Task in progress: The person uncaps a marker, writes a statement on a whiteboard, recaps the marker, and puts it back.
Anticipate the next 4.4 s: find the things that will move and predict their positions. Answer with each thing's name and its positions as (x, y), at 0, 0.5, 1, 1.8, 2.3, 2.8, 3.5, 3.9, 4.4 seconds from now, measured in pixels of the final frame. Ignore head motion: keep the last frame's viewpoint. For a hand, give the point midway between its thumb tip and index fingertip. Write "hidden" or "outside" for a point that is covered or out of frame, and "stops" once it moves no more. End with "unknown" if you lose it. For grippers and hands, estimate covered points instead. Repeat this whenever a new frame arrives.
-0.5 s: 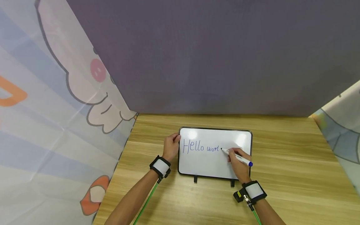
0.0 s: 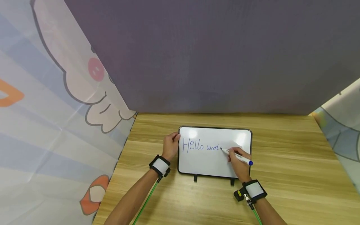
white marker with blue end: (237, 156) (238, 154) (238, 157) (248, 156) (248, 155) (247, 154) (246, 158) (246, 160) hidden
right hand: (231, 152) (232, 149) (232, 151) (242, 149) (242, 150) (241, 149) (240, 152) (240, 155) unknown

